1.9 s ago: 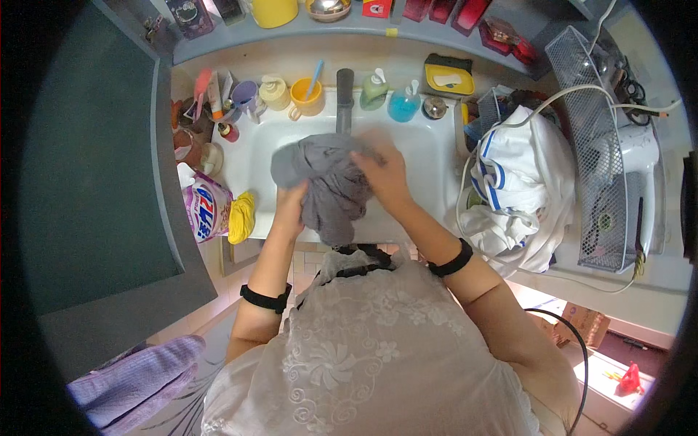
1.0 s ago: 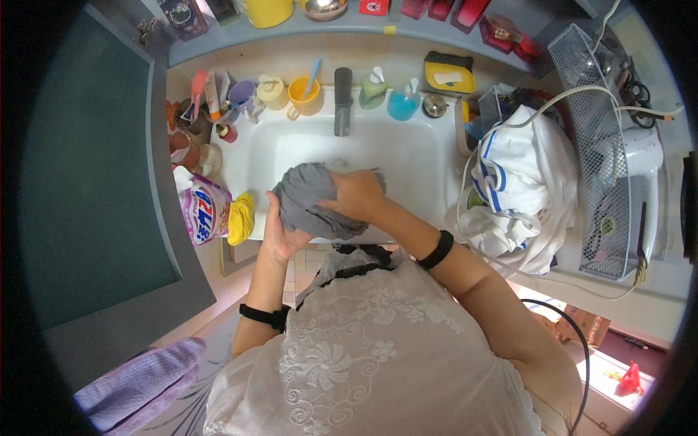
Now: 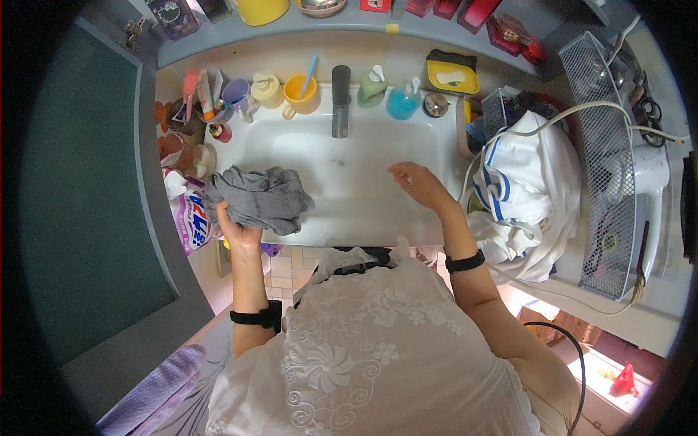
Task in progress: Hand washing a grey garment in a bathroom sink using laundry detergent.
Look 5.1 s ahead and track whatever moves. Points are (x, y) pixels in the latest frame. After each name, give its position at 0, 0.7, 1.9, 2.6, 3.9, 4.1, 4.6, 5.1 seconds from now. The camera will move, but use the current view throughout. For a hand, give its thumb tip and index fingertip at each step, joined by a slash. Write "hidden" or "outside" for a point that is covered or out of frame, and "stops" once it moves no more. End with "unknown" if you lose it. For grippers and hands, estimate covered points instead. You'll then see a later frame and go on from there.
grey garment: (260, 198) (265, 215) (265, 213) (268, 210) stops
left hand: (229, 197)/(241, 179) (243, 221)/(252, 204) (250, 225)/(257, 210) (256, 219)/(263, 206) (258, 215)/(263, 203) stops
right hand: (400, 178)/(396, 172) (355, 192)/(367, 174) (347, 178)/(357, 168) (336, 197)/(335, 181) (329, 186)/(325, 181) (324, 203)/(317, 195) (329, 199)/(330, 187) (343, 188)/(344, 180)

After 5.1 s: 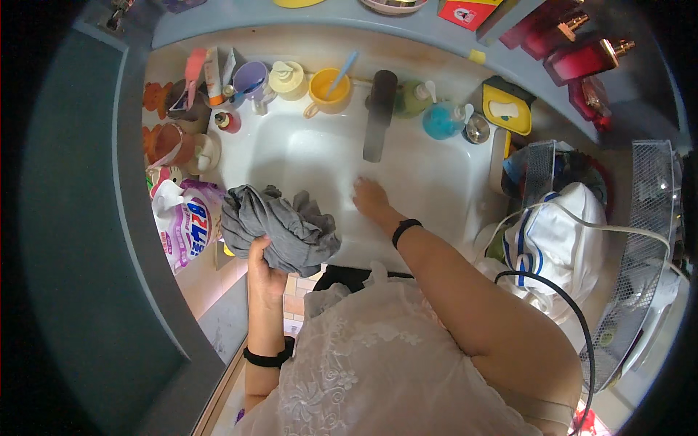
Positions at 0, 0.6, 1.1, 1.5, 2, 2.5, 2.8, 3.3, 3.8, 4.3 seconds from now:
grey garment: (280, 229) (285, 222) (284, 232) (287, 227) (316, 197) (356, 177) stops
left hand: (269, 236)/(275, 218) (275, 229)/(281, 214) (276, 238)/(279, 222) (281, 233)/(285, 219) (298, 197)/(310, 180) (327, 180)/(341, 177) (339, 154)/(363, 149) (359, 150)/(370, 146) (371, 146)/(376, 147) (382, 137)/(388, 140)
right hand: (357, 195)/(360, 185) (360, 189)/(362, 188) (362, 161)/(365, 169) (360, 161)/(365, 165) (364, 176)/(366, 178) (425, 148)/(420, 140) (398, 115)/(381, 110) (366, 157)/(359, 147) (360, 165)/(359, 152) (375, 160)/(372, 152)

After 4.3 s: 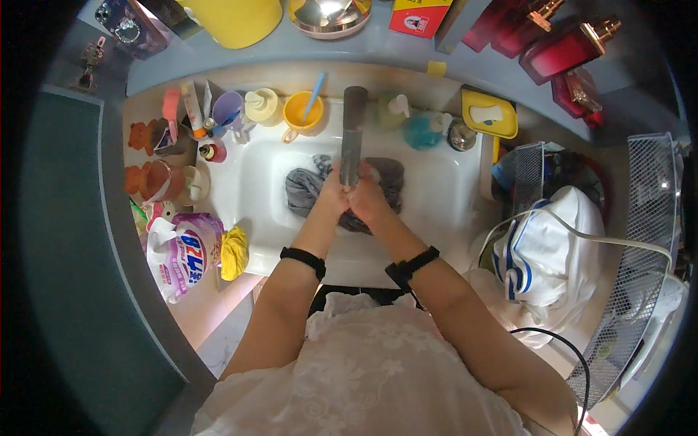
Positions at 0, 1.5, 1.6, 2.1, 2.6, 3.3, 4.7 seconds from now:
purple and white detergent pouch: (183, 254) (183, 254) (183, 254) (183, 254) (183, 254) (178, 293) hidden
left hand: (353, 159)/(360, 160) (360, 164)/(361, 162) (351, 169)/(356, 166) (312, 196)/(311, 187) (268, 231)/(262, 216) (170, 302)/(165, 308) (162, 288)/(163, 280)
right hand: (351, 181)/(348, 173) (354, 174)/(353, 169) (357, 168)/(351, 165) (333, 171)/(329, 172) (357, 198)/(357, 191) (359, 174)/(359, 161) (330, 245)/(325, 246)

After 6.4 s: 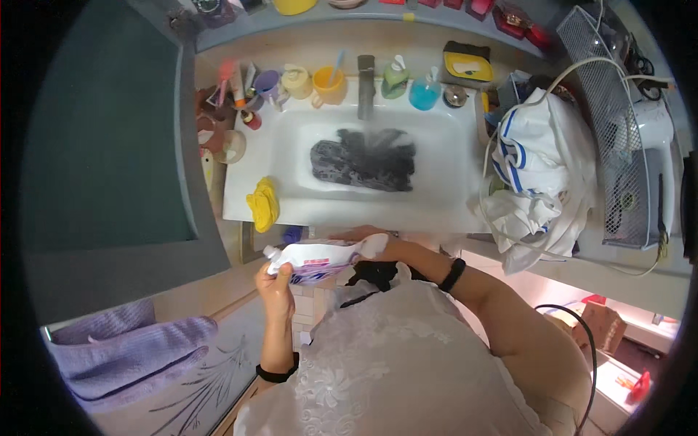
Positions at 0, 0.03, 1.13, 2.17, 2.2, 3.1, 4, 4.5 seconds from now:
purple and white detergent pouch: (324, 259) (331, 257) (448, 203) (454, 196) (454, 196) (452, 195) (277, 277) (222, 276)
left hand: (291, 262)/(290, 253) (300, 257)/(299, 249) (414, 168)/(423, 165) (429, 175)/(439, 172) (429, 174)/(439, 172) (441, 160)/(442, 155) (239, 290)/(241, 279) (195, 287)/(196, 272)
right hand: (350, 262)/(333, 241) (357, 260)/(342, 239) (480, 213)/(481, 216) (488, 198)/(489, 209) (489, 198)/(489, 209) (482, 203)/(485, 193) (310, 244)/(310, 238) (295, 225)/(292, 230)

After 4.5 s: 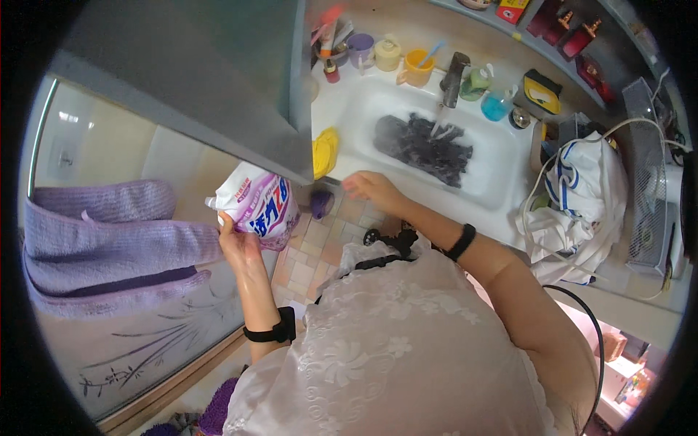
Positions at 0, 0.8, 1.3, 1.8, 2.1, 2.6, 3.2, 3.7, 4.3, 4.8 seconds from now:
purple and white detergent pouch: (258, 205) (293, 137) (296, 128) (298, 127) (296, 129) (288, 120) stops
left hand: (224, 208)/(228, 195) (257, 139)/(258, 134) (263, 133)/(261, 130) (287, 144)/(278, 143) (294, 149)/(281, 148) (341, 189)/(335, 191) (423, 172)/(422, 154) (423, 177)/(426, 157) (424, 131)/(426, 133) (409, 138)/(395, 140)
right hand: (355, 177)/(347, 183) (475, 187)/(456, 191) (476, 188)/(461, 190) (462, 184)/(452, 185) (465, 186)/(456, 188) (453, 182)/(461, 172) (450, 179)/(457, 169) (433, 169)/(441, 149) (467, 69)/(469, 80) (470, 115)/(479, 117)

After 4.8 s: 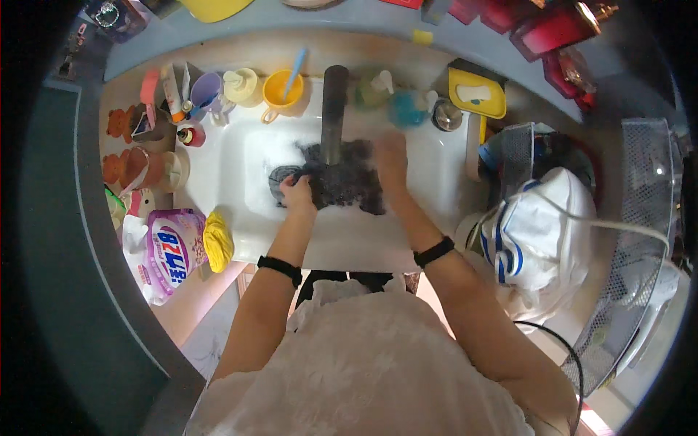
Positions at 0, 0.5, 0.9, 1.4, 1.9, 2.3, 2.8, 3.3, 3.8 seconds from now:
left hand: (308, 175)/(294, 176) (311, 163)/(336, 166) (328, 178)/(332, 176) (304, 161)/(325, 171) (325, 169)/(340, 168) (304, 180)/(298, 182) (320, 167)/(338, 168) (316, 187)/(306, 182) (313, 163)/(340, 165)
right hand: (370, 140)/(386, 131) (317, 195)/(326, 179) (356, 171)/(369, 160) (333, 170)/(343, 164) (330, 173)/(342, 172) (376, 169)/(395, 154) (307, 199)/(317, 193) (380, 171)/(403, 159) (303, 215)/(315, 194)

